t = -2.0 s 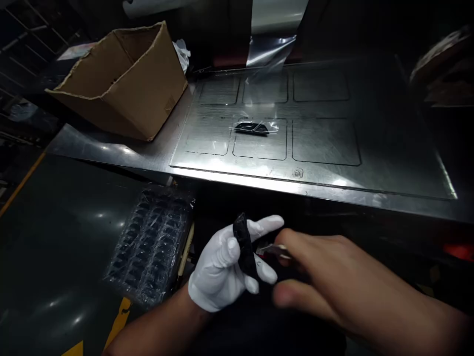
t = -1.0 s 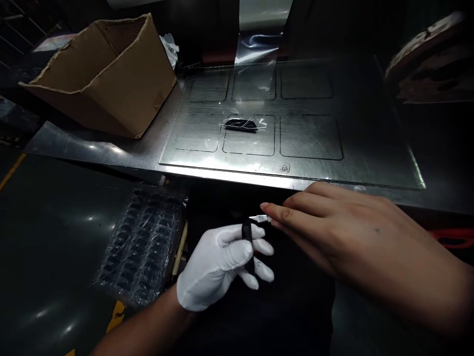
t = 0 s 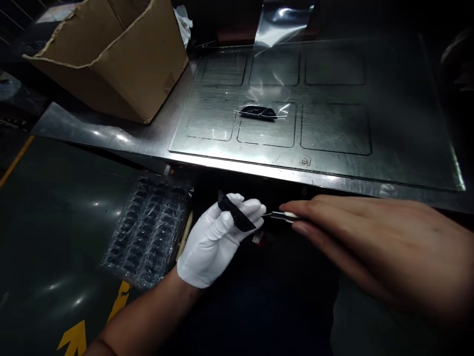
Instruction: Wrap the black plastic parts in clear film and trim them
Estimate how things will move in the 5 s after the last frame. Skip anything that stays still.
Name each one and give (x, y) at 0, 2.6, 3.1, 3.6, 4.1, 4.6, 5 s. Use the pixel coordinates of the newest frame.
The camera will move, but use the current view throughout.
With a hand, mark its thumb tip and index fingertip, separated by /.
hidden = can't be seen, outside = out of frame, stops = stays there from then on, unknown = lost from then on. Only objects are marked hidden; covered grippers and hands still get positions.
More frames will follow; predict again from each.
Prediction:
black plastic part: (236, 212) (282, 212) (300, 208) (264, 223) (262, 220) (260, 217) (271, 222)
red air blow gun: hidden hidden hidden (328, 282) (353, 276) (412, 320) outside
left hand: (234, 211)/(240, 199) (271, 200)/(285, 187) (297, 198)/(319, 193) (265, 214)/(266, 216) (268, 219)/(267, 220) (270, 222)/(266, 218) (281, 224)/(277, 216)

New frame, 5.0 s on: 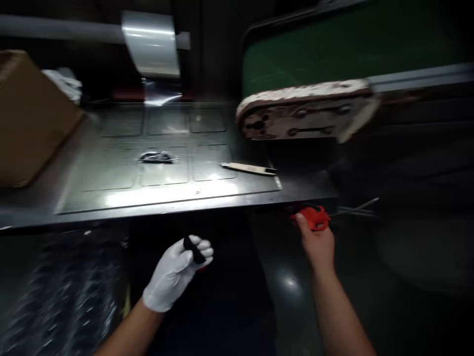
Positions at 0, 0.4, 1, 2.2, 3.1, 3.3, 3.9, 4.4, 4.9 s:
black plastic part: (193, 249) (160, 241) (156, 168) (173, 162) (166, 175) stops
black plastic part: (156, 157) (156, 157) (156, 157) (171, 188) (168, 190) (168, 190) (168, 190) (168, 190) (149, 213)
cream utility knife marked A06: (249, 168) (249, 168) (249, 168) (249, 168) (255, 169) (256, 170) (162, 174) (254, 171) (247, 162)
roll of clear film: (151, 44) (151, 44) (151, 44) (162, 49) (170, 52) stops
left hand: (195, 251)/(199, 241) (143, 247)/(158, 228) (121, 233)/(150, 218) (164, 204)/(172, 193) (147, 204)/(155, 190) (129, 181)/(137, 172) (147, 182)/(147, 179) (145, 181)/(150, 173) unknown
right hand: (301, 217)/(301, 217) (202, 251)/(196, 244) (159, 179)/(164, 182) (181, 165)/(186, 168) (219, 169)/(220, 165) (259, 175)/(258, 168) (164, 173)/(165, 173) (260, 174)/(251, 167) (252, 167)/(248, 159)

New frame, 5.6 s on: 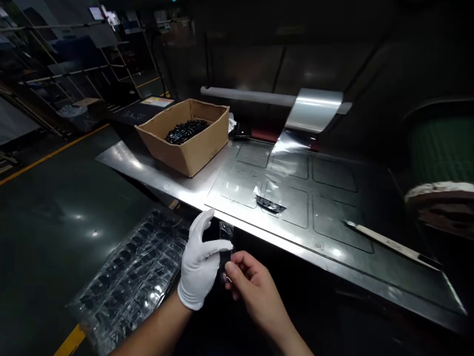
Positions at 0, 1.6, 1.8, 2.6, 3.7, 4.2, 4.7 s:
cream utility knife marked A06: (391, 244) (391, 244) (391, 244) (391, 244) hidden (374, 231) (355, 226)
left hand: (221, 245)/(225, 241) (158, 223)/(156, 231) (173, 235)/(176, 237) (382, 283)/(371, 260) outside (303, 267)/(366, 299) (317, 285)/(334, 301)

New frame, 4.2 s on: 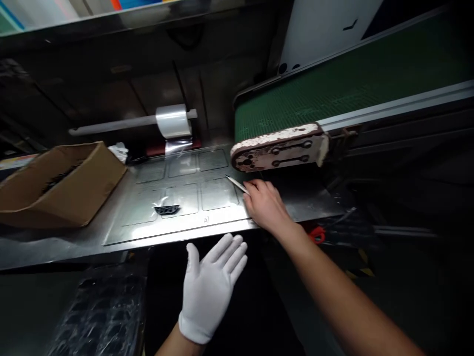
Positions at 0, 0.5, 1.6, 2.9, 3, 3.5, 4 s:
red air blow gun: (317, 235) (313, 234) outside outside outside outside (365, 348)
left hand: (191, 244)/(230, 238) (231, 244)/(248, 247) (290, 271)/(290, 274) (299, 280)/(292, 283) (301, 284)/(293, 285) (289, 256)/(289, 260) (269, 238)/(288, 255)
right hand: (245, 195)/(241, 186) (309, 228)/(304, 226) outside outside outside outside (351, 336)/(343, 324)

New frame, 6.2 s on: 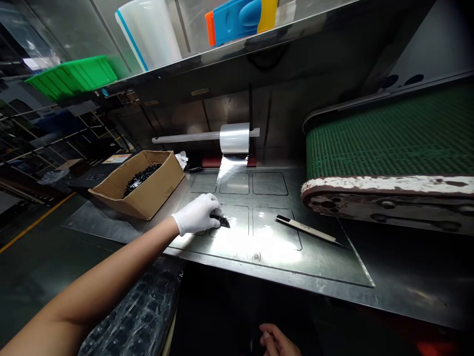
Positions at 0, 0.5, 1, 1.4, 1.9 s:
black plastic part: (219, 220) (218, 230) (224, 229) stops
left hand: (218, 223)/(219, 219) (215, 234)/(216, 229) (214, 228)/(216, 229) stops

